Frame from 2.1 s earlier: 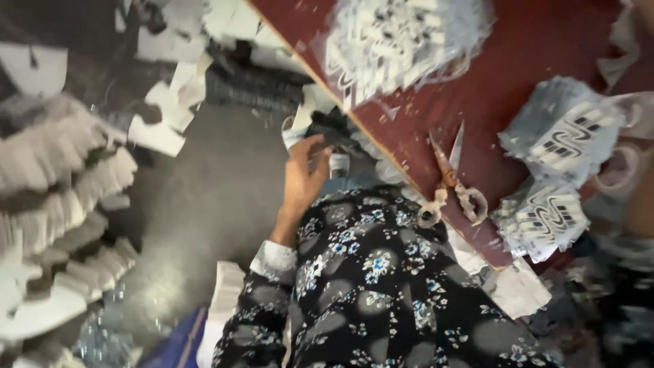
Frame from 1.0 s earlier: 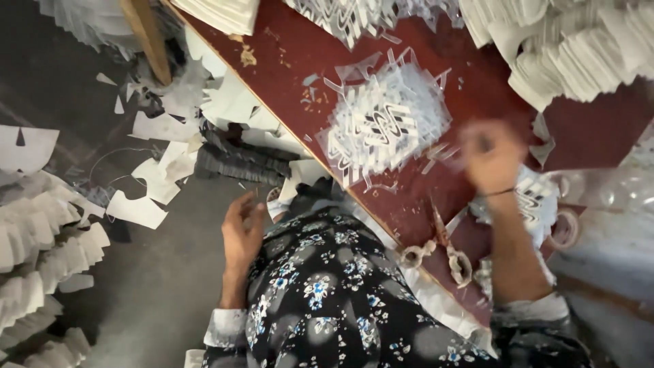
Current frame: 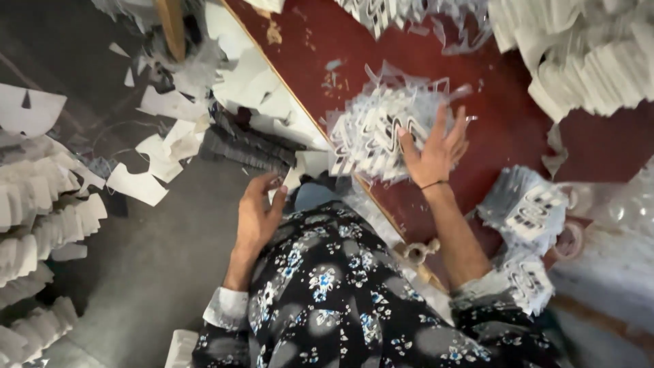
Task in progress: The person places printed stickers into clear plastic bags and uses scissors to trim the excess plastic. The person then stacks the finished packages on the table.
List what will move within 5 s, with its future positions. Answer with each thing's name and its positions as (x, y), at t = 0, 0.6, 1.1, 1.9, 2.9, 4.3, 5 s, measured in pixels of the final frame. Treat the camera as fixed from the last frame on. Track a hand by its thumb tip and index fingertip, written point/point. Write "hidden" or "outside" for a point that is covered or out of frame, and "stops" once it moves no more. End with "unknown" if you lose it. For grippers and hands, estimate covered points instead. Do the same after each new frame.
left hand: (282, 189)/(274, 175) (288, 187)/(283, 171) (326, 203)/(318, 163) (283, 180)/(305, 153) (288, 181)/(312, 163) (285, 194)/(320, 180) (289, 190)/(311, 182)
right hand: (399, 137)/(431, 112) (451, 149)/(479, 128) (389, 162)/(389, 152) (463, 153)/(456, 149) (366, 162)/(371, 153) (302, 238)/(297, 153) (377, 155)/(394, 130)

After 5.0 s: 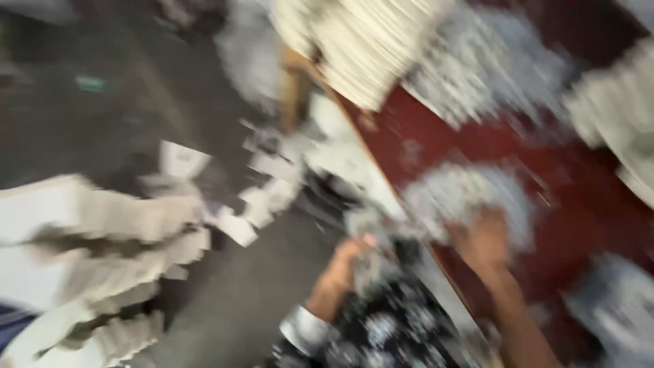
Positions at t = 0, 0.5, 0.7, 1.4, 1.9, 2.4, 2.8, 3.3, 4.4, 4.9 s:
stack of printed stickers in clear plastic: (370, 250) (400, 239) (381, 241) (383, 241) (383, 244) (386, 244) (394, 233) (354, 235) (372, 247) (362, 242)
left hand: (366, 241)/(384, 239) (415, 248)/(400, 206) (390, 239)/(378, 198) (398, 245)/(383, 200) (390, 252)/(375, 206) (372, 229)/(390, 202) (363, 206)/(403, 191) (325, 217)/(352, 190) (364, 236)/(367, 200) (349, 226)/(355, 199)
right hand: (447, 226)/(464, 206) (426, 252)/(425, 245) (455, 221)/(472, 213) (411, 251)/(409, 244) (406, 267)/(403, 258) (418, 262)/(427, 230) (428, 260)/(460, 236) (442, 241)/(468, 219) (428, 250)/(436, 258) (443, 241)/(449, 232)

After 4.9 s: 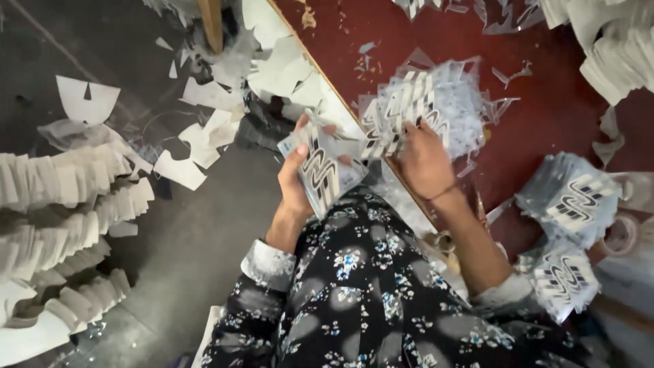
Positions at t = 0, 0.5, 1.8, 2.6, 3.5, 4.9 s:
stack of printed stickers in clear plastic: (321, 167) (325, 171) (334, 166) (339, 167) (364, 197) (468, 238)
left hand: (300, 152)/(306, 117) (312, 154)/(307, 117) (303, 147)/(324, 109) (330, 156)/(327, 113) (350, 189)/(352, 134) (461, 258)/(470, 234)
right hand: (411, 147)/(417, 136) (362, 161)/(361, 148) (420, 138)/(423, 129) (476, 143)/(475, 134) (374, 206)/(387, 172) (495, 241)/(504, 243)

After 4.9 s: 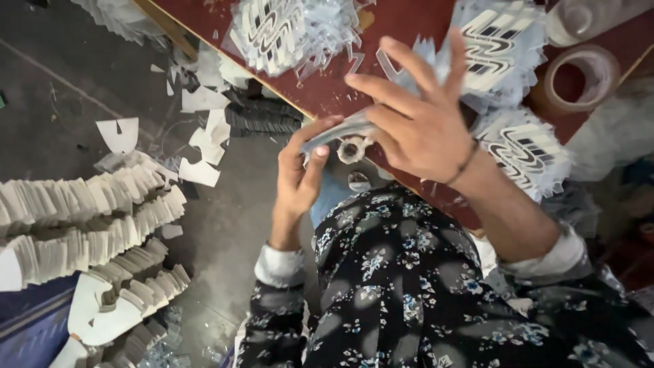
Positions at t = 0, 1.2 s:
stack of printed stickers in clear plastic: (337, 133) (305, 149)
left hand: (336, 155)/(339, 129) (286, 155)/(278, 146)
right hand: (357, 125)/(375, 126) (369, 144)/(405, 132)

